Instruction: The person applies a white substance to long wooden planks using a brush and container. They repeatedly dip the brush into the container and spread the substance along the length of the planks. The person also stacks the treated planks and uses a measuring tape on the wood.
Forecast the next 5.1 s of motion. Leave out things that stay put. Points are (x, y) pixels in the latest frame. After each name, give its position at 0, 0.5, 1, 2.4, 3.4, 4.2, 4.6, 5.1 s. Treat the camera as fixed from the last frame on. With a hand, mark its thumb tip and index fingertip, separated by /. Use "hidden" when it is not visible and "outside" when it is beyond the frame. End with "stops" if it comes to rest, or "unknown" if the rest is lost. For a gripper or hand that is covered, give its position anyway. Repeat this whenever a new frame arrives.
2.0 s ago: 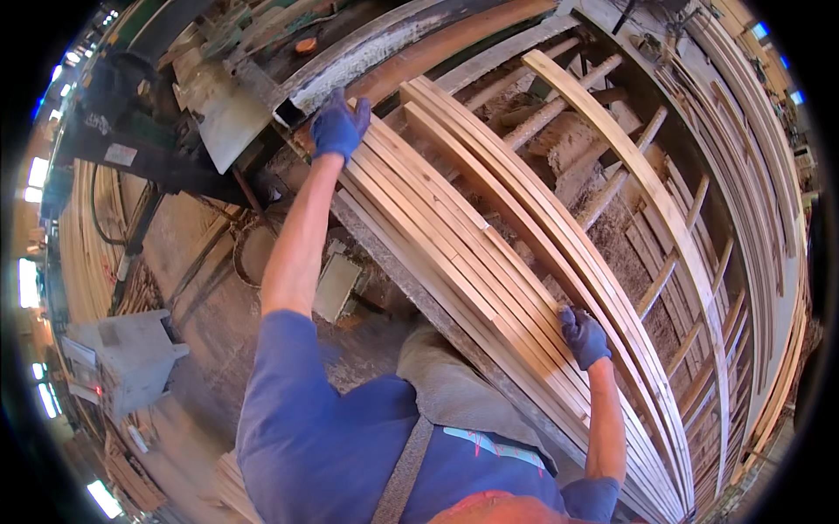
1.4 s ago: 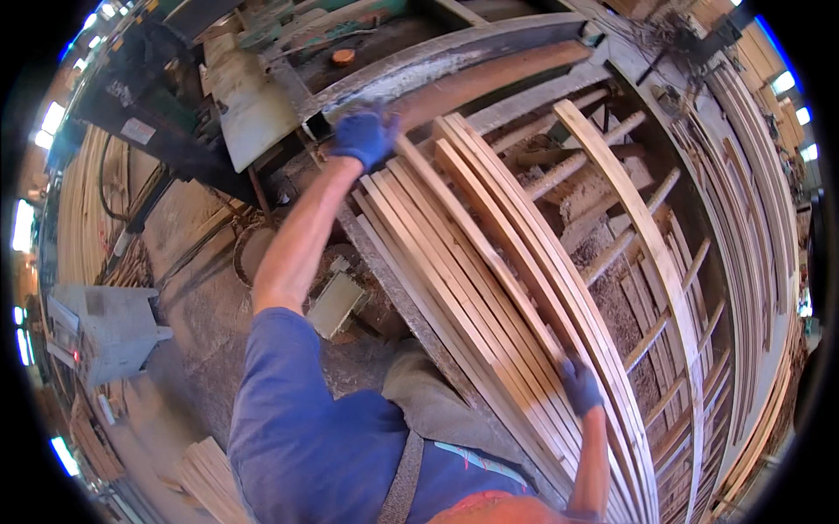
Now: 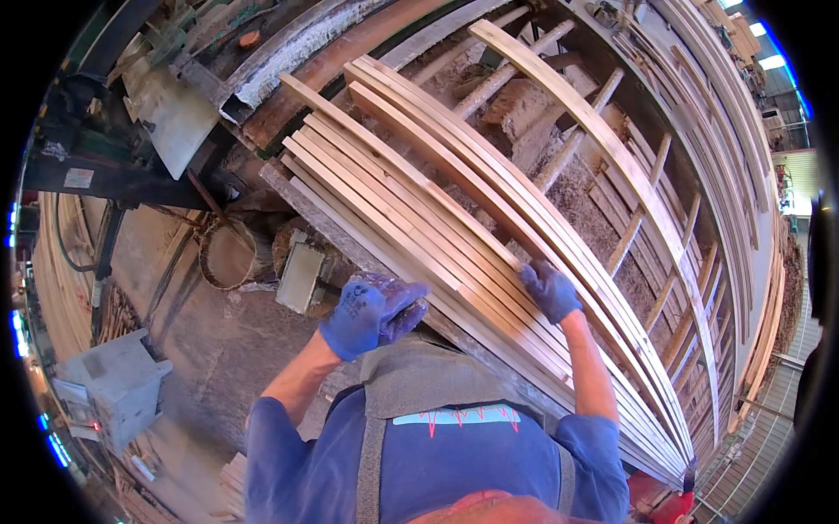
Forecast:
long wooden strip: (505, 254) (535, 294) (600, 353) hidden hidden hidden hidden hidden
bundle of long wooden planks: (524, 200) (524, 200) (524, 200) (491, 216) (492, 196) stops
left hand: (415, 307)/(423, 290) (484, 220)/(489, 182) (452, 184)/(453, 149) (344, 94)/(319, 84) (310, 354)/(308, 349) (296, 350)/(303, 349) (283, 353)/(294, 352) (296, 362)/(305, 364)
right hand: (522, 269)/(531, 273) (555, 310)/(561, 310) (541, 297)/(548, 300) (596, 294)/(590, 296) (601, 251)/(597, 236) (320, 231)/(327, 217) (443, 201)/(448, 195) (446, 309)/(453, 288)

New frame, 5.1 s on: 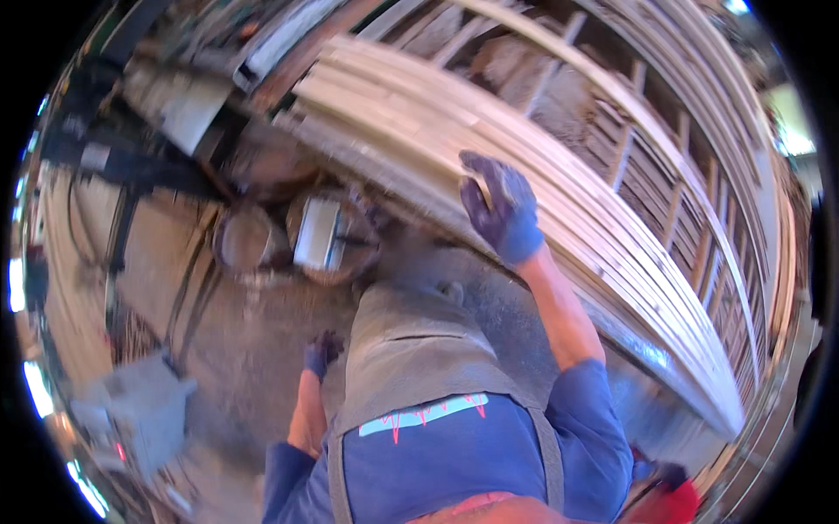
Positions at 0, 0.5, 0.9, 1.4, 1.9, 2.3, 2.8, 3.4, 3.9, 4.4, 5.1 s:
white and teal glue applicator: (319, 233) (319, 233) (286, 234) (590, 188) (589, 148) (332, 18) (563, 151) (507, 129) (296, 33) (316, 226) (320, 237)
left hand: (324, 331)/(334, 333) (338, 393)/(350, 392) (349, 391)/(360, 388) (365, 328)/(376, 327) (389, 333)/(400, 334) (371, 333)/(380, 332) (388, 319)/(395, 320) (396, 325)/(405, 324) (368, 318)/(376, 316) (384, 361)/(397, 358) (398, 385)/(408, 382)
right hand: (469, 183)/(472, 158) (349, 247)/(353, 240) (312, 248)/(317, 243) (607, 228)/(603, 217) (608, 185)/(600, 171) (366, 37)/(359, 36) (589, 192)/(578, 178) (544, 160)/(540, 146) (341, 52)/(339, 51) (351, 235)/(351, 228) (356, 245)/(359, 239)

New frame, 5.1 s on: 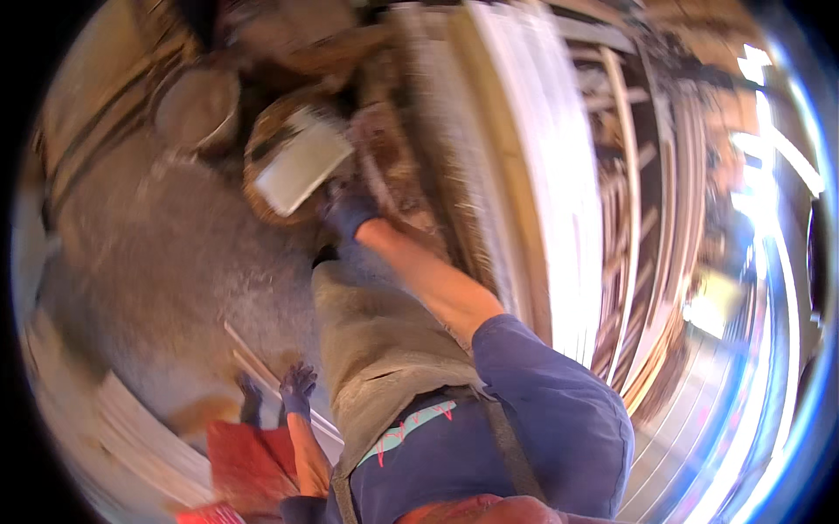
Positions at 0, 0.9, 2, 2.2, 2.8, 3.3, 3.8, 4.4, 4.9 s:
short wooden strip: hidden hidden (551, 114) (565, 112) (546, 111) (553, 109) (576, 103) (581, 106) (564, 105)
long wooden strip: hidden hidden (567, 298) (571, 295) (565, 296) (569, 300) (588, 298) (591, 296) (573, 296)
bundle of long wooden planks: (577, 170) (560, 237) (586, 226) stops
left hand: (292, 366)/(301, 364) (299, 340)/(304, 339) outside/(500, 1) outside/(535, 0) (499, 4)/(513, 6) (509, 0)/(522, 2) outside outside outside
right hand: (333, 198)/(337, 192) (564, 284)/(556, 269) (577, 327)/(576, 312) (577, 324)/(575, 305) (578, 324)/(581, 311) (581, 329)/(585, 315) (598, 329)/(601, 319) (596, 327)/(603, 313) (580, 325)/(586, 312)

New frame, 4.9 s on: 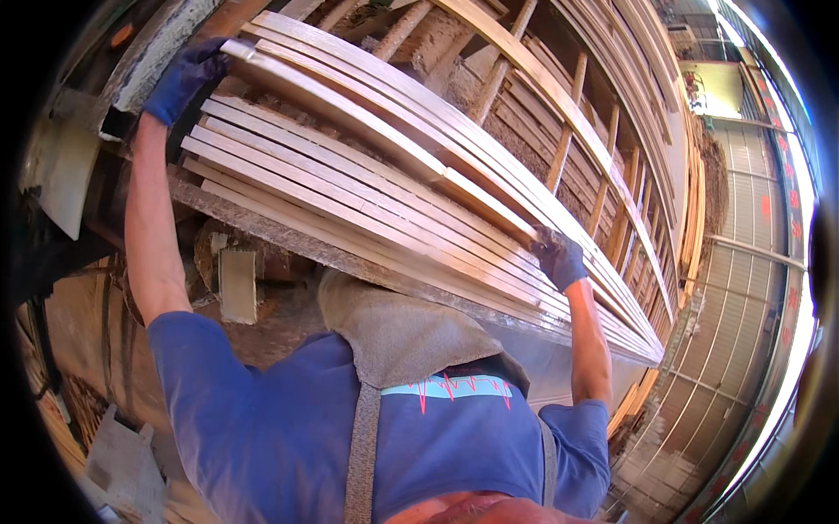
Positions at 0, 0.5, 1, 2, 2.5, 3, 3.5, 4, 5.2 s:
short wooden strip: (341, 98) (309, 105) (325, 107) (334, 120) (334, 123) (331, 121) (332, 121) (377, 139) (325, 118)
left hand: (226, 60)/(234, 47) (192, 83)/(198, 68) (213, 81)/(226, 62) (216, 86)/(232, 63) (218, 83)/(235, 59) (214, 86)/(231, 63) (217, 82)/(235, 60) (358, 140)/(372, 120) (371, 138)/(374, 136)

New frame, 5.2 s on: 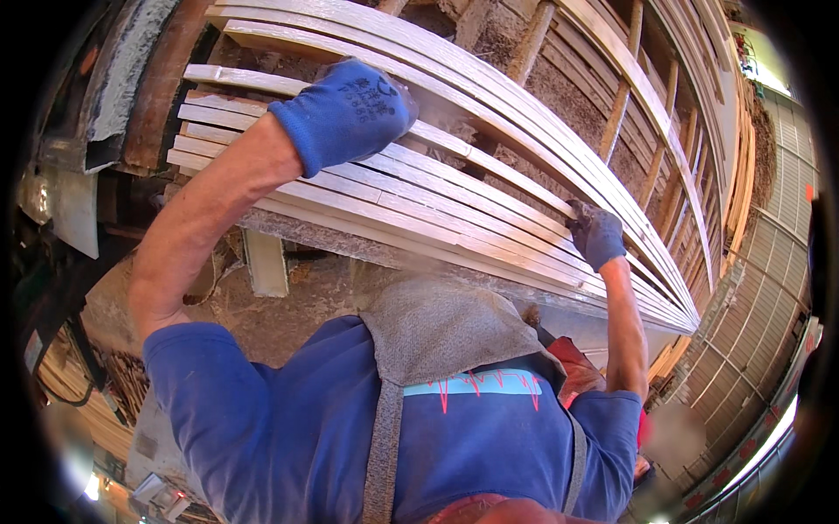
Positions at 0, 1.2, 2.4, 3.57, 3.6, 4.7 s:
white and teal glue applicator: (266, 263) (266, 263) (266, 263) (266, 263) (266, 263) (547, 233)
short wooden strip: (321, 96) (336, 98) (262, 67) hidden hidden hidden
long wooden strip: (544, 195) (539, 191) (494, 155) hidden hidden hidden
bundle of long wooden planks: (518, 115) (518, 115) (518, 115) (467, 154) (431, 157) (431, 157)
left hand: (382, 112)/(385, 109) (191, 69)/(196, 58) (149, 215)/(134, 201) (356, 334)/(348, 329) (356, 337)/(348, 332) (345, 328)/(353, 319)
right hand: (572, 223)/(572, 207) (567, 220)/(567, 210) (527, 187)/(522, 158) (585, 235)/(566, 218) (559, 261)/(539, 240) (564, 260)/(560, 244)

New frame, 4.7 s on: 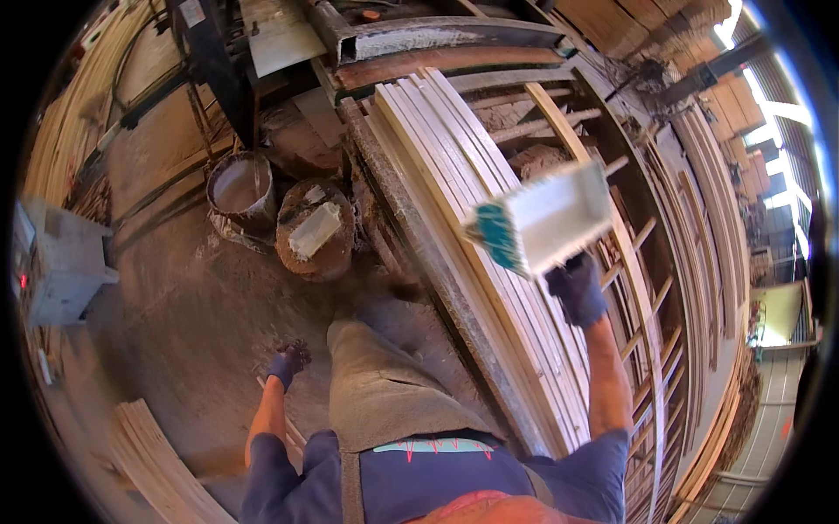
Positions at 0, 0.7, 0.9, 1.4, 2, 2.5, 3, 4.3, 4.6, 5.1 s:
white and teal glue applicator: (544, 220) (456, 57) (488, 134) (432, 44) (526, 185) (614, 385) (623, 425) (630, 402) (631, 463) (631, 418)
left hand: (293, 340)/(304, 343) (298, 317)/(303, 321) (290, 328)/(297, 333) (298, 327)/(306, 331) (579, 431)/(587, 406) (590, 472)/(602, 443) (591, 502)/(606, 478) (596, 486)/(601, 467) (587, 513)/(592, 497) (528, 509)/(527, 503)
right hand: (548, 267)/(548, 258) (458, 89)/(459, 91) (491, 167)/(491, 155) (439, 75)/(431, 69) (532, 227)/(533, 221) (609, 408)/(606, 398) (616, 442)/(614, 435) (625, 418)/(625, 412) (624, 476)/(624, 473) (625, 436)/(624, 428)

